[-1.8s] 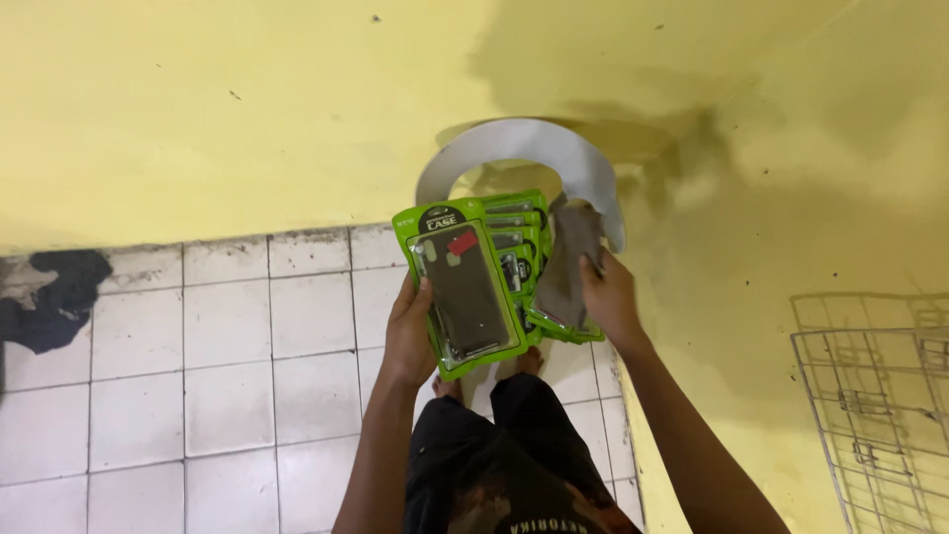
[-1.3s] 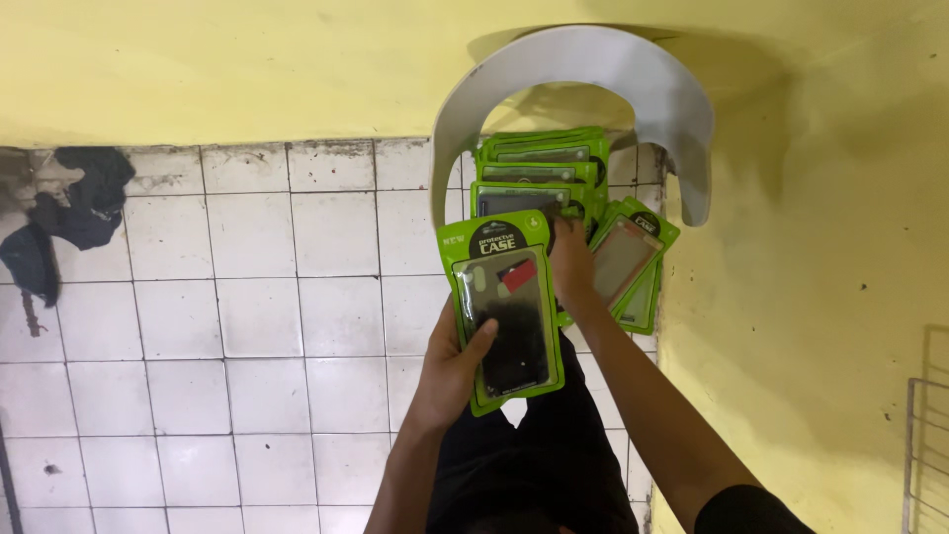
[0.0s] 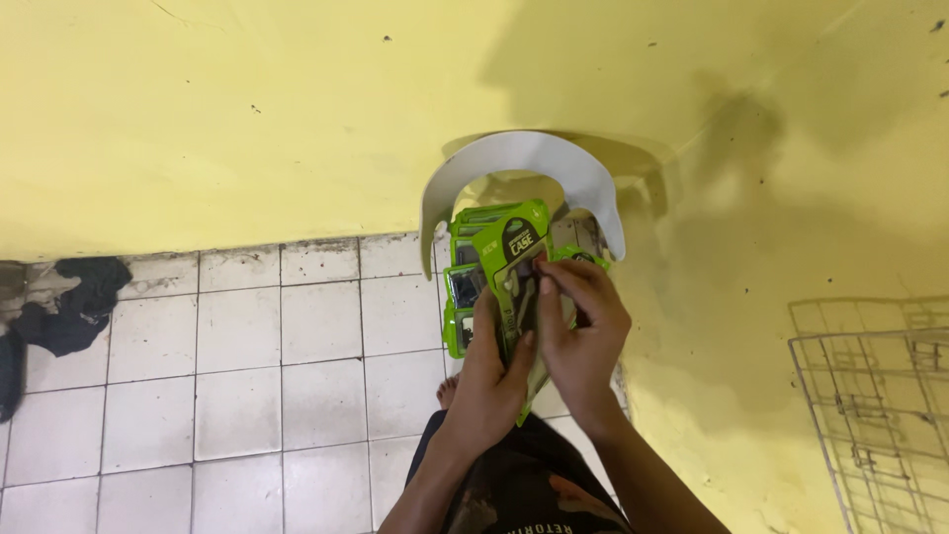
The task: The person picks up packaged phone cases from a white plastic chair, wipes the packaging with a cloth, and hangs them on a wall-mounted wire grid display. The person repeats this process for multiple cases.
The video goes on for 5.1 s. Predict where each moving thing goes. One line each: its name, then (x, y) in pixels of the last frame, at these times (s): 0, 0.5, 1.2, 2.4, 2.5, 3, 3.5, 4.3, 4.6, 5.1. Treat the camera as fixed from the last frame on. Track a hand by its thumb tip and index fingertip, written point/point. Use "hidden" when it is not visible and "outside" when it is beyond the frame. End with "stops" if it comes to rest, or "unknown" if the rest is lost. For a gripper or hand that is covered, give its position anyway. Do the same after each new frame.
black phone case in green package: (517, 301) (491, 336) (58, 387) outside outside hidden hidden hidden hidden hidden
left hand: (531, 336)/(507, 280) (492, 354)/(461, 305) (63, 344)/(44, 327) outside outside unknown
right hand: (548, 282)/(550, 265) (515, 316)/(514, 258) (129, 328)/(123, 321) outside outside unknown

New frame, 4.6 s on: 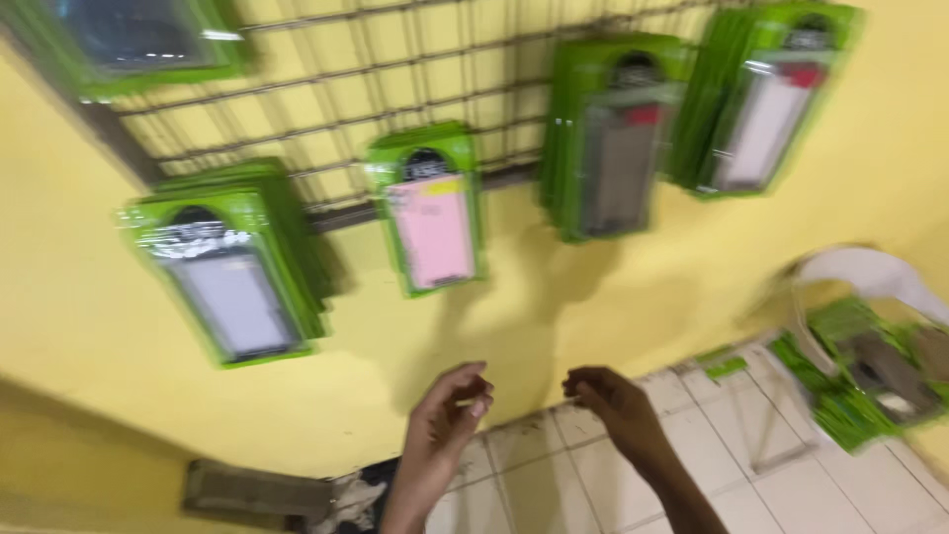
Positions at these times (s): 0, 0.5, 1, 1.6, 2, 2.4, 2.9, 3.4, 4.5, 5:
grey-brown wiping cloth: (881, 366) (881, 366) (881, 366) (881, 366) (881, 366) (881, 366) (900, 289) outside outside outside
red-edged phone case in green package: (930, 352) (930, 352) (930, 352) (944, 311) (922, 315) (942, 316) (914, 402) (941, 388) outside outside
left hand: (483, 402)/(484, 365) (760, 457)/(762, 443) (837, 382)/(839, 380) (942, 344)/(910, 326) (923, 348)/(888, 328) (945, 338)/(917, 337) (920, 420)/(875, 414) outside/(889, 393) outside outside/(948, 353)
right hand: (579, 385)/(570, 371) (856, 504)/(831, 493) outside outside (947, 341)/(947, 326) outside (858, 341)/(864, 315) (928, 299)/(928, 289) outside outside

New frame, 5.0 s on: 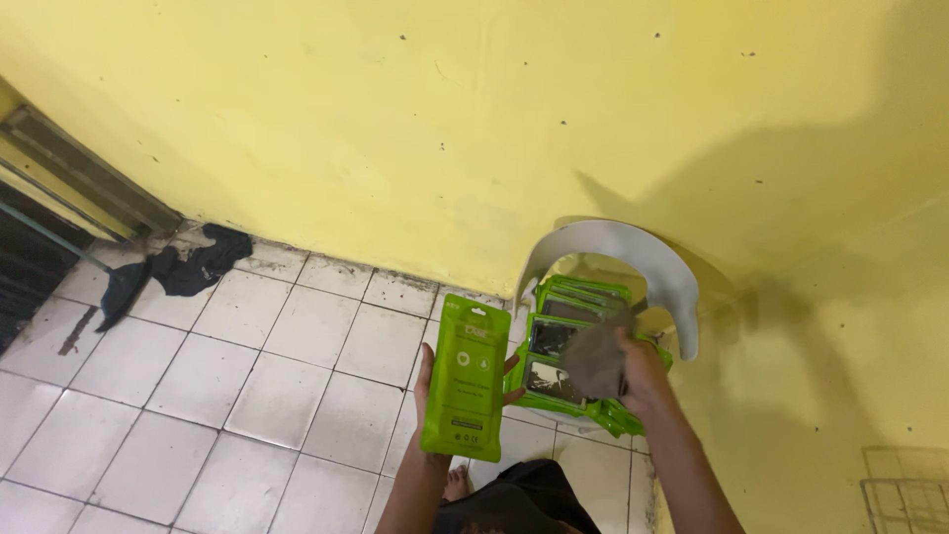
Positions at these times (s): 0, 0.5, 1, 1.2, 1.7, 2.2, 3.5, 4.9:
grey-brown wiping cloth: (599, 355) (477, 288) (469, 340) (463, 382) (596, 357) (582, 340) (572, 346) (572, 346)
red-edged phone case in green package: (467, 378) (491, 371) (471, 337) (468, 324) (522, 387) (558, 368) (314, 318) outside
left hand: (423, 348)/(482, 332) (451, 318)/(490, 293) (441, 306)/(494, 283) (437, 299)/(490, 282) (503, 354)/(508, 347) (534, 358)/(538, 356) (300, 346)/(304, 335) outside
right hand: (623, 321)/(601, 327) (467, 313)/(464, 267) (459, 379)/(451, 337) (458, 432)/(448, 380) (611, 363)/(611, 373) (597, 337)/(596, 337) (334, 309)/(339, 312) (43, 41)/(57, 30)

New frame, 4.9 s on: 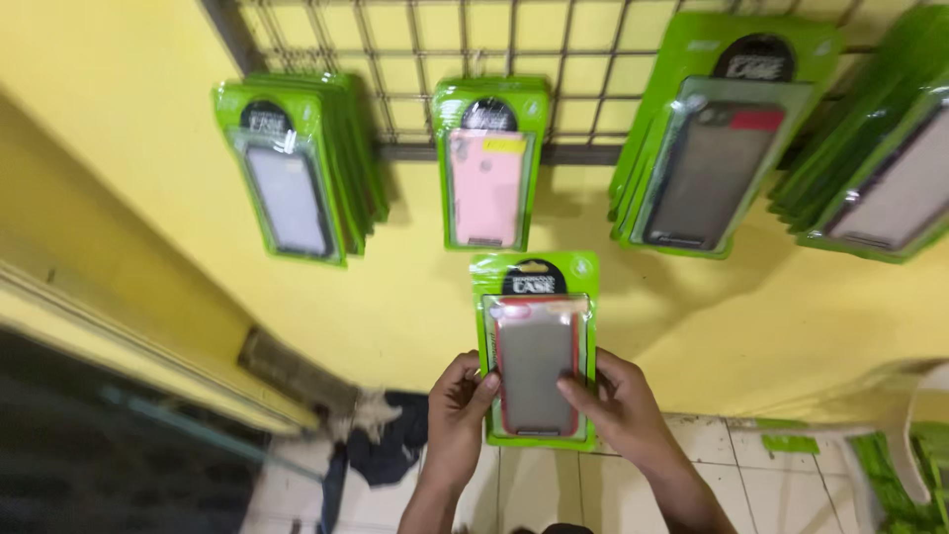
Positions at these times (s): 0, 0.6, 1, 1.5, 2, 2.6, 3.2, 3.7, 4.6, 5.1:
red-edged phone case in green package: (537, 350) outside outside outside outside outside hidden hidden hidden hidden
left hand: (497, 376)/(502, 370) (538, 7)/outside outside outside outside (369, 301)/(380, 242) outside outside outside outside
right hand: (566, 387)/(558, 369) outside outside outside outside (530, 304)/(537, 287) outside outside outside outside

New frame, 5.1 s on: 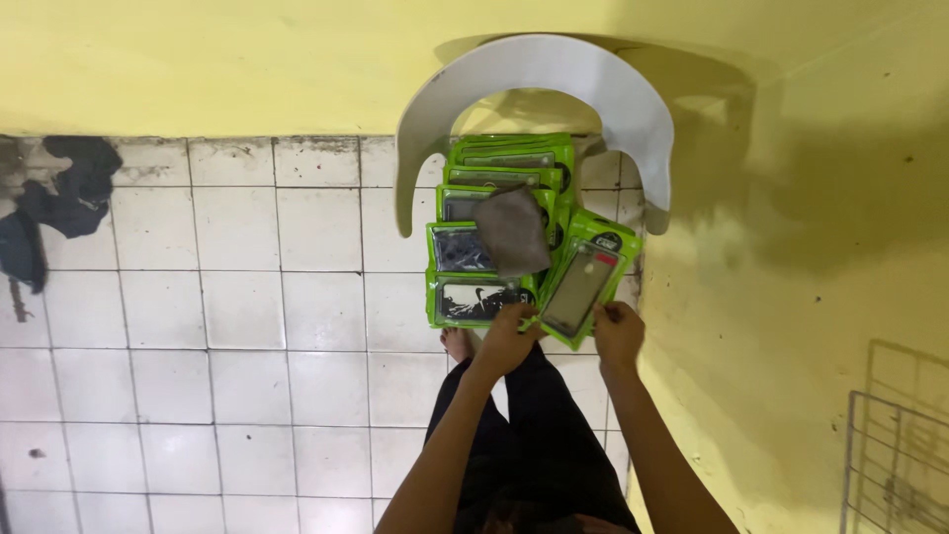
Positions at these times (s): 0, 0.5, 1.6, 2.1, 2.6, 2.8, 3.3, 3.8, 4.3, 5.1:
grey-brown wiping cloth: (513, 231) (513, 231) (497, 217) (340, 435) outside outside (228, 491) (218, 523) outside (349, 477)
smoky grey phone case in green package: (581, 282) (478, 335) (409, 401) (379, 442) (264, 525) (173, 515) (269, 491) outside (313, 525) (284, 486)
left hand: (539, 327)/(530, 309) (451, 348)/(454, 334) (393, 425)/(387, 402) (354, 481)/(336, 434) outside/(194, 505) outside/(162, 525) outside/(176, 528) outside outside/(259, 503) (259, 516)/(245, 501)
right hand: (594, 306)/(597, 309) (540, 306)/(550, 301) (510, 215)/(534, 226) (383, 461)/(367, 433) outside outside (280, 502)/(287, 465) outside/(251, 504) outside (350, 477)/(352, 460)

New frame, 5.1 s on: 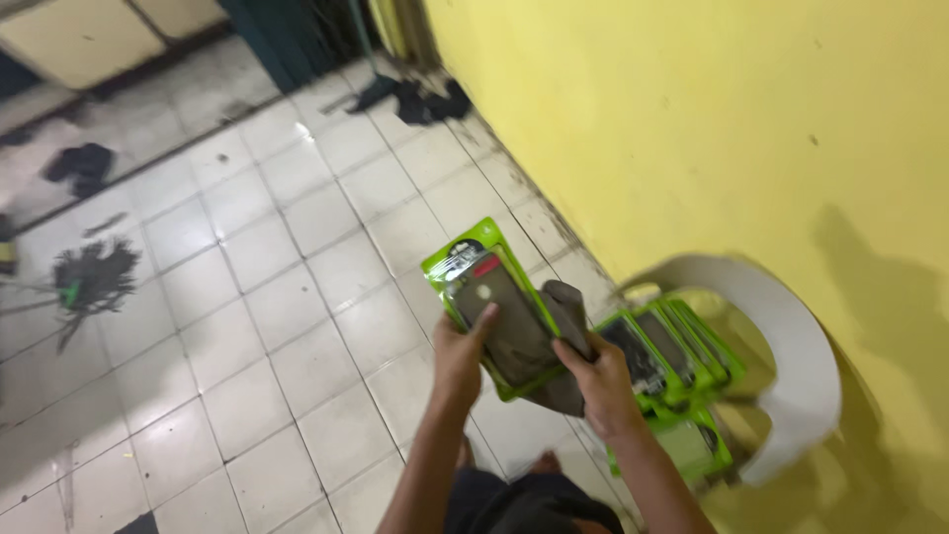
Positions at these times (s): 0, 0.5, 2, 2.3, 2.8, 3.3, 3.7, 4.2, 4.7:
grey-brown wiping cloth: (565, 344) (604, 377) hidden hidden hidden hidden hidden hidden hidden
smoky grey phone case in green package: (494, 310) (531, 387) (365, 127) (376, 28) outside outside outside outside outside
left hand: (490, 304)/(469, 291) (528, 379)/(523, 369) (317, 99)/(326, 78) outside outside outside outside outside outside
right hand: (556, 346)/(550, 343) (625, 375)/(617, 379) (396, 127)/(385, 100) (407, 27)/(404, 2) outside outside outside outside outside

